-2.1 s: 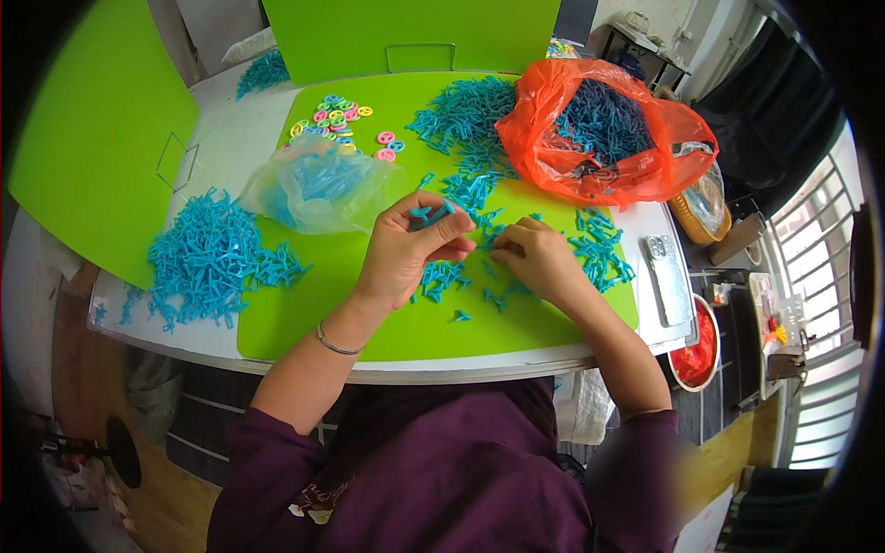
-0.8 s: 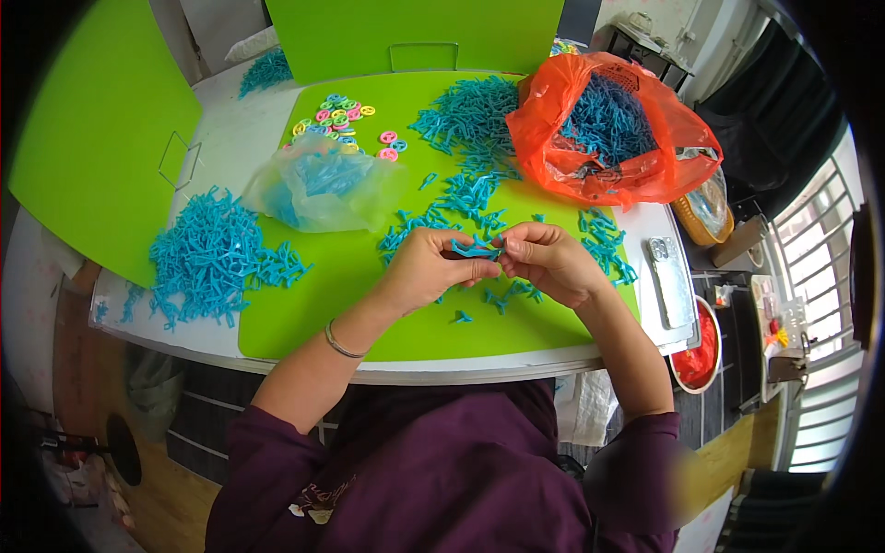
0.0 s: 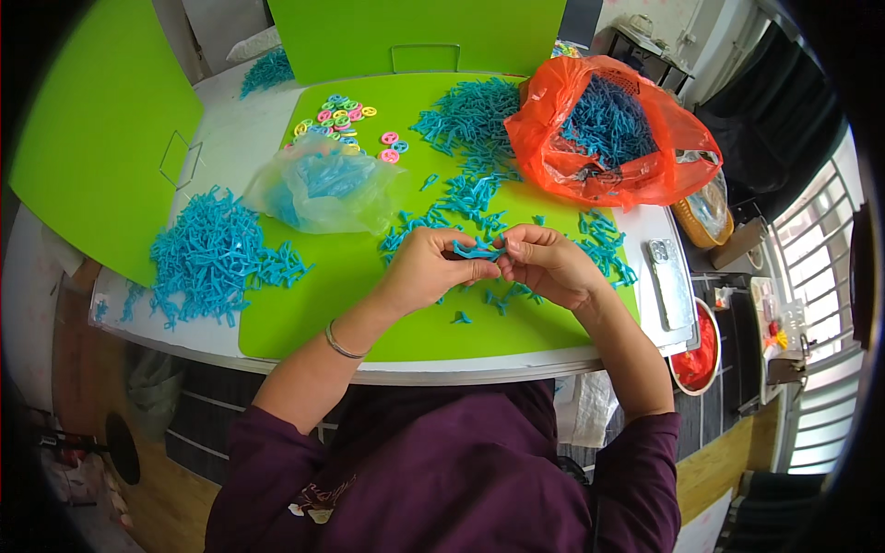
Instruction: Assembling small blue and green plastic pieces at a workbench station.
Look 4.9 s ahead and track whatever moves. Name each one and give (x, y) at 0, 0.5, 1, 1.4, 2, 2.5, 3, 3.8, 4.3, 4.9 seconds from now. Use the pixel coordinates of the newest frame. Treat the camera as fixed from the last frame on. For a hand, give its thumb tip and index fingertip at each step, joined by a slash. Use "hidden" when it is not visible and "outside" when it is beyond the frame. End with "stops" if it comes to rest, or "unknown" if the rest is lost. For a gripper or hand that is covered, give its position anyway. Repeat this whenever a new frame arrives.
blue plastic toy frame piece: (477, 250) (488, 241) (489, 258) (495, 262) (506, 262) (500, 276) (486, 242) hidden hidden hidden
left hand: (493, 270)/(488, 266) (484, 252)/(480, 247) (478, 246)/(478, 248) (483, 249)/(483, 252) (496, 248)/(485, 251) (491, 263)/(481, 267) (454, 221)/(455, 229) (403, 173)/(423, 195) (454, 214)/(459, 203) (475, 221)/(477, 219)
right hand: (514, 243)/(503, 243) (514, 240)/(506, 241) (502, 257)/(505, 252) (508, 256)/(508, 253) (523, 238)/(515, 235) (514, 253)/(516, 254) (513, 229)/(494, 232) (499, 238)/(500, 226) (508, 240)/(506, 229) (492, 241)/(484, 204)

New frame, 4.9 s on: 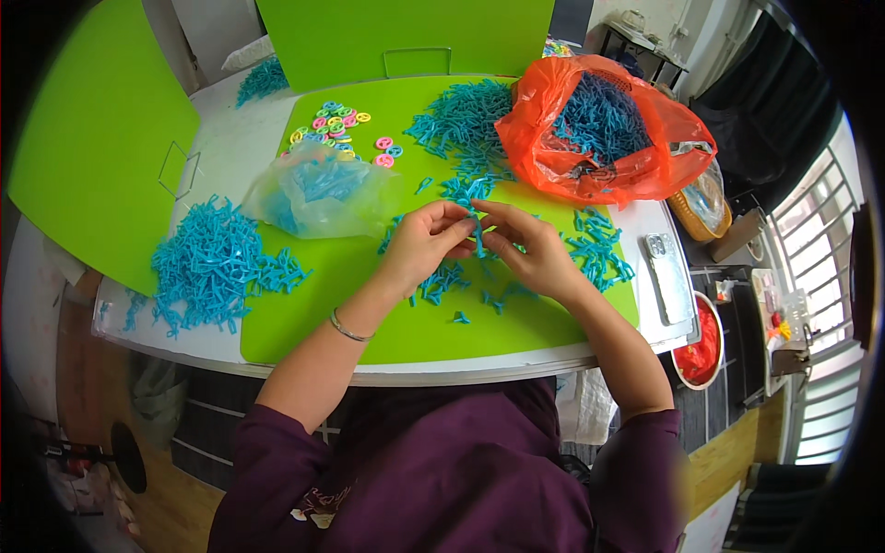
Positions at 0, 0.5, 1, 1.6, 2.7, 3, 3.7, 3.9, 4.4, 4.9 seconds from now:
blue plastic toy frame piece: (477, 232) (481, 243) (467, 222) (469, 223) (447, 236) (472, 215) (477, 223) (476, 228) (475, 234) (470, 241)
small blue plastic connector: hidden hidden hidden hidden hidden hidden (496, 227) (495, 233) (490, 245) (489, 253)
left hand: (470, 222)/(472, 220) (479, 255)/(489, 221) (465, 226)/(471, 201) (470, 228)/(476, 206) (455, 211)/(465, 190) (469, 222)/(474, 199) (459, 216)/(465, 206) (469, 227)/(473, 206) (477, 246)/(481, 215) (478, 251)/(484, 215)
right hand: (488, 242)/(479, 205) (497, 250)/(492, 227) (499, 238)/(498, 229) (497, 246)/(499, 238) (502, 222)/(501, 208) (492, 233)/(491, 215) (506, 226)/(497, 220) (507, 228)/(495, 223) (502, 243)/(493, 241) (499, 251)/(494, 250)

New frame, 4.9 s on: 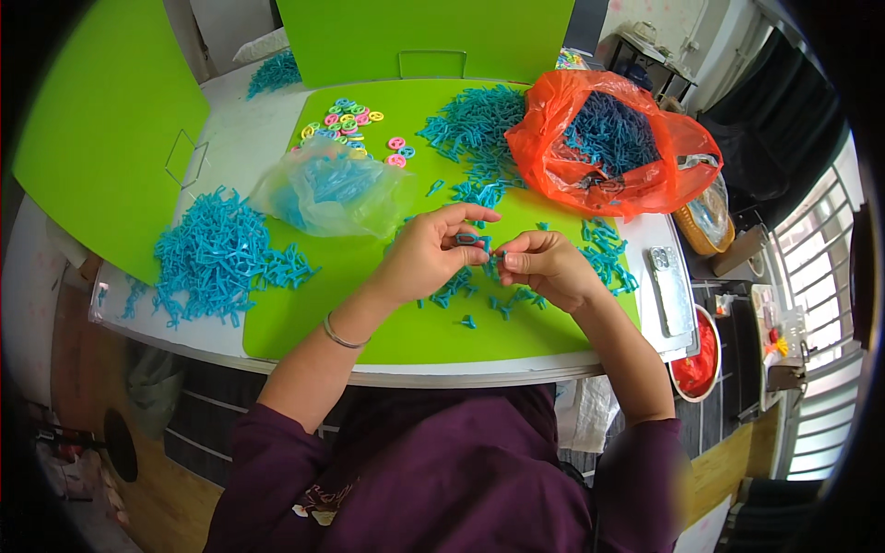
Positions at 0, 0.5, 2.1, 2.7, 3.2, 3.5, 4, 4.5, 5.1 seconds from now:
blue plastic toy frame piece: (480, 245) (489, 223) (490, 209) (493, 232) (509, 229) (504, 217) (480, 208) (491, 240) (501, 258)
left hand: (488, 255)/(496, 220) (483, 232)/(479, 203) (484, 219)/(471, 188) (484, 240)/(482, 235) (484, 239)/(498, 219) (482, 224)/(498, 208) (452, 198)/(462, 202) (470, 217)/(476, 227) (487, 232)/(493, 243)
right hand: (508, 256)/(503, 254) (510, 239)/(505, 239) (519, 228)/(515, 221) (492, 262)/(497, 224) (503, 255)/(509, 227) (505, 246)/(498, 232) (501, 278)/(508, 270) (520, 252)/(518, 240) (529, 237)/(522, 235)

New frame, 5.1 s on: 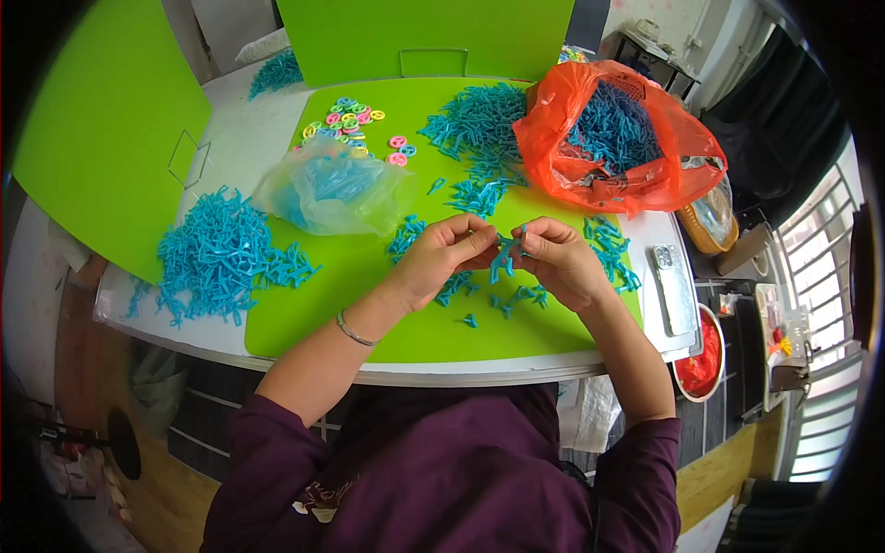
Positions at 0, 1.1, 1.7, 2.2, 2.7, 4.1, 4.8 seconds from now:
blue plastic toy frame piece: (502, 257) (508, 268) (444, 179) hidden hidden hidden hidden
left hand: (488, 231)/(494, 241) (501, 262)/(500, 263) (398, 180)/(426, 180) (304, 150)/(332, 130) (450, 196)/(460, 204) (435, 225)/(432, 215) (412, 238)/(413, 215)
right hand: (529, 236)/(522, 233) (520, 249)/(519, 248) (536, 226)/(516, 229) (512, 246)/(504, 229) (503, 218)/(499, 209) (540, 222)/(534, 214) (529, 237)/(531, 223)

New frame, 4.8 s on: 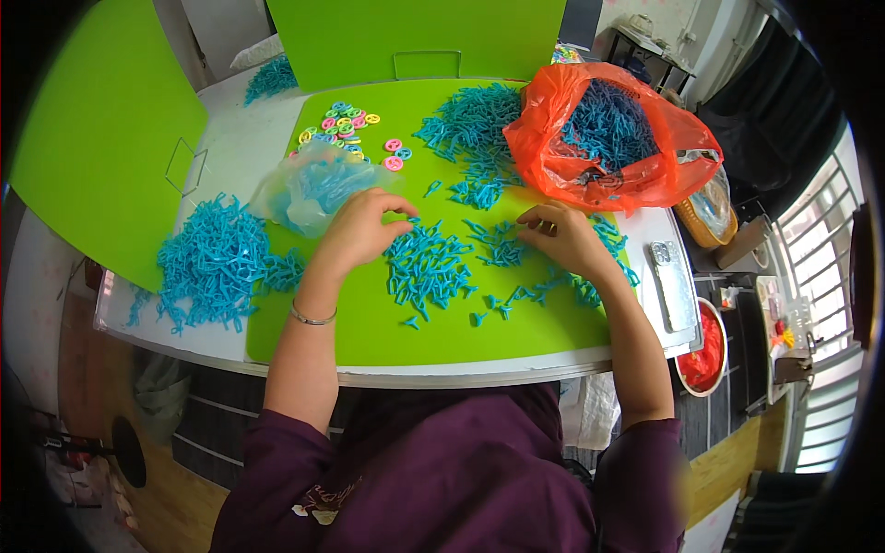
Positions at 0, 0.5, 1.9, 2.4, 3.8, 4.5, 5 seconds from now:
blue plastic toy frame piece: hidden hidden (495, 245) (458, 235) (482, 248) (488, 256) (501, 236)
left hand: (411, 241)/(411, 218) (428, 238)/(427, 217) (484, 239)/(487, 228) (463, 223)/(458, 191) (471, 231)/(483, 222) (485, 244)/(490, 221) (492, 244)/(507, 228)
right hand: (527, 237)/(528, 223) (571, 208)/(571, 198) (506, 258)/(500, 235) (556, 197)/(551, 207) (523, 237)/(521, 224) (506, 245)/(505, 238) (519, 233)/(518, 227)

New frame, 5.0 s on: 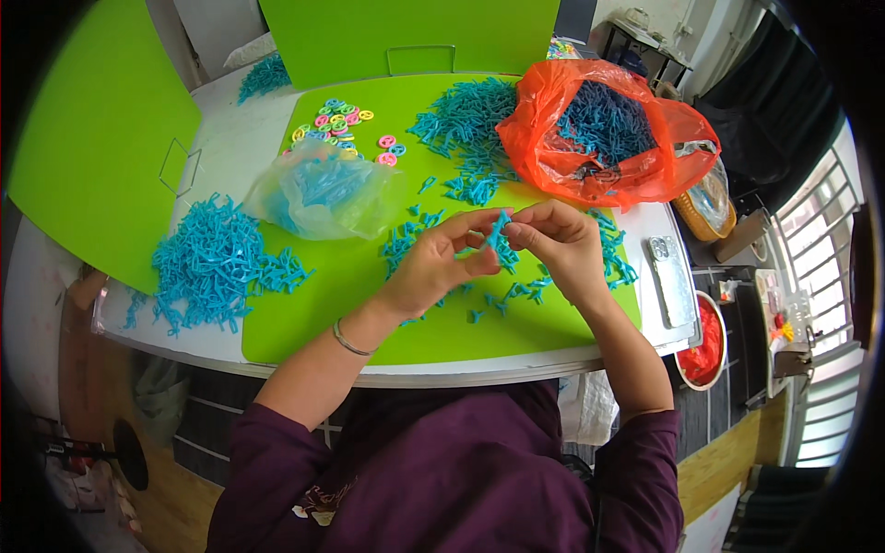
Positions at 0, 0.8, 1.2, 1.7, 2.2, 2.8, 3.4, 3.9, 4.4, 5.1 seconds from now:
blue plastic toy frame piece: (496, 232) (454, 226) (475, 247) (493, 265) (500, 256) (494, 265) (497, 242) (461, 204) (493, 230) (498, 229)
small blue plastic connector: hidden hidden (544, 222) (507, 241) (507, 237) hidden hidden hidden hidden hidden
left hand: (487, 240)/(503, 223) (473, 232)/(476, 220) (491, 253)/(494, 244) (489, 258)/(490, 253) (485, 249)/(491, 239) (483, 248)/(484, 255) (478, 236)/(488, 241) (446, 205)/(456, 201) (477, 233)/(488, 226) (481, 239)/(487, 230)
right hand: (515, 228)/(514, 222) (553, 245)/(553, 241) (544, 230)/(538, 224) (518, 240)/(505, 242) (517, 239)/(508, 238) (510, 247)/(505, 249) (515, 230)/(509, 225) (528, 283)/(532, 269) (514, 240)/(514, 235) (503, 240)/(506, 241)

